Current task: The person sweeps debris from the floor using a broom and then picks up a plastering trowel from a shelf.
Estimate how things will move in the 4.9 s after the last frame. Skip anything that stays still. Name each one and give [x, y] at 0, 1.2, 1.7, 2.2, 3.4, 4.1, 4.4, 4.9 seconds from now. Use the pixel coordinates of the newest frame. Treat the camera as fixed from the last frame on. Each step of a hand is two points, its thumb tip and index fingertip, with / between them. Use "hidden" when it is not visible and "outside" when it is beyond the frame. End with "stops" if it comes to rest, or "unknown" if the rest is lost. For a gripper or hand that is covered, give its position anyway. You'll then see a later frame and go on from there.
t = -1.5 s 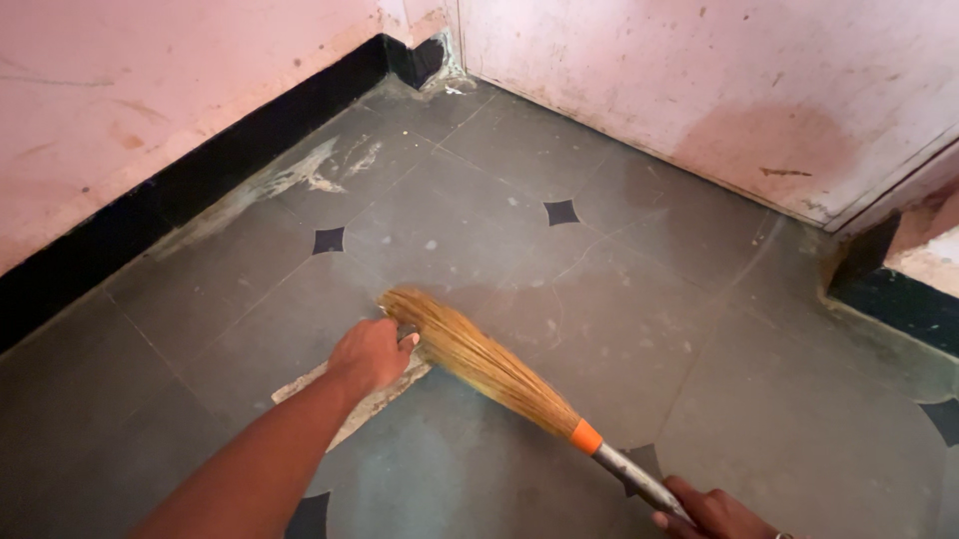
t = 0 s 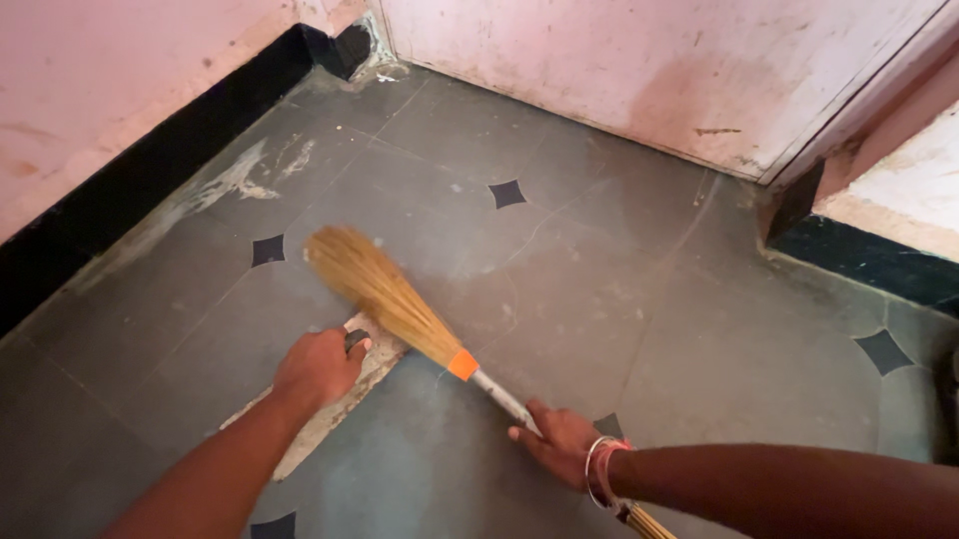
grass broom with orange collar and silver handle: [463, 365] [581, 335] [551, 242] [524, 264] [557, 263] [514, 339] [548, 291] [554, 325]
rectangular plastering trowel: [322, 392] [287, 378] [312, 366] [336, 356] [336, 357] [338, 359] [340, 364] [341, 367]
left hand: [366, 343]/[341, 353] [318, 334]/[293, 348] [344, 324]/[319, 336] [365, 312]/[343, 324] [358, 309]/[336, 323] [359, 311]/[337, 322] [364, 318]/[341, 330] [364, 321]/[342, 334]
right hand: [514, 429]/[533, 424] [651, 371]/[664, 363] [610, 291]/[625, 286] [577, 310]/[594, 311] [602, 321]/[618, 329] [573, 391]/[591, 402] [595, 349]/[609, 359] [602, 383]/[620, 397]

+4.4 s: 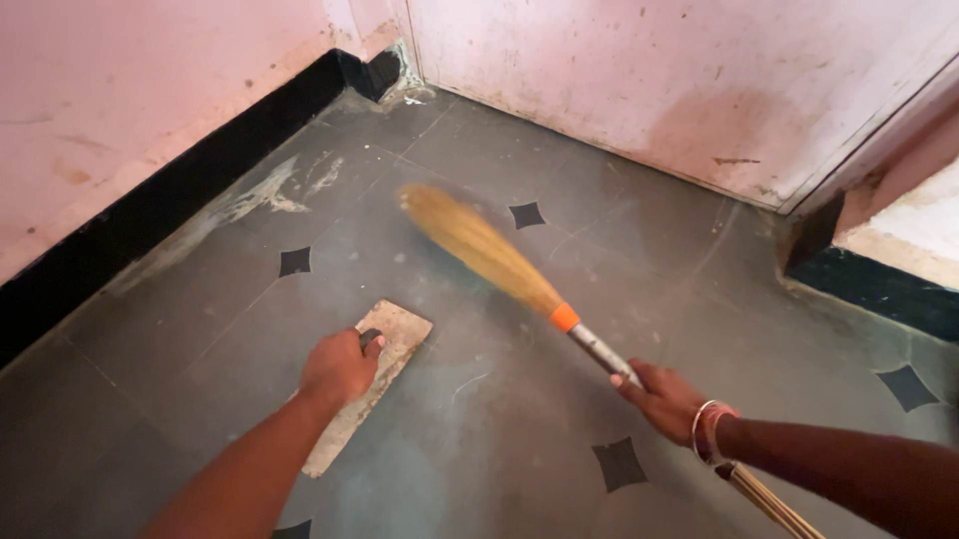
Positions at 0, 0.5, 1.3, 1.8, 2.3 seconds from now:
grass broom with orange collar and silver handle: [565, 317] [570, 353] [558, 306] [567, 296] [564, 306]
rectangular plastering trowel: [357, 385] [358, 388] [343, 368] [324, 369] [323, 370]
left hand: [382, 339]/[358, 350] [382, 342]/[359, 354] [363, 317]/[342, 329] [338, 316]/[320, 334] [339, 318]/[318, 335]
right hand: [613, 378]/[626, 389] [619, 413]/[637, 428] [604, 374]/[620, 390] [602, 358]/[623, 362] [599, 374]/[621, 368]

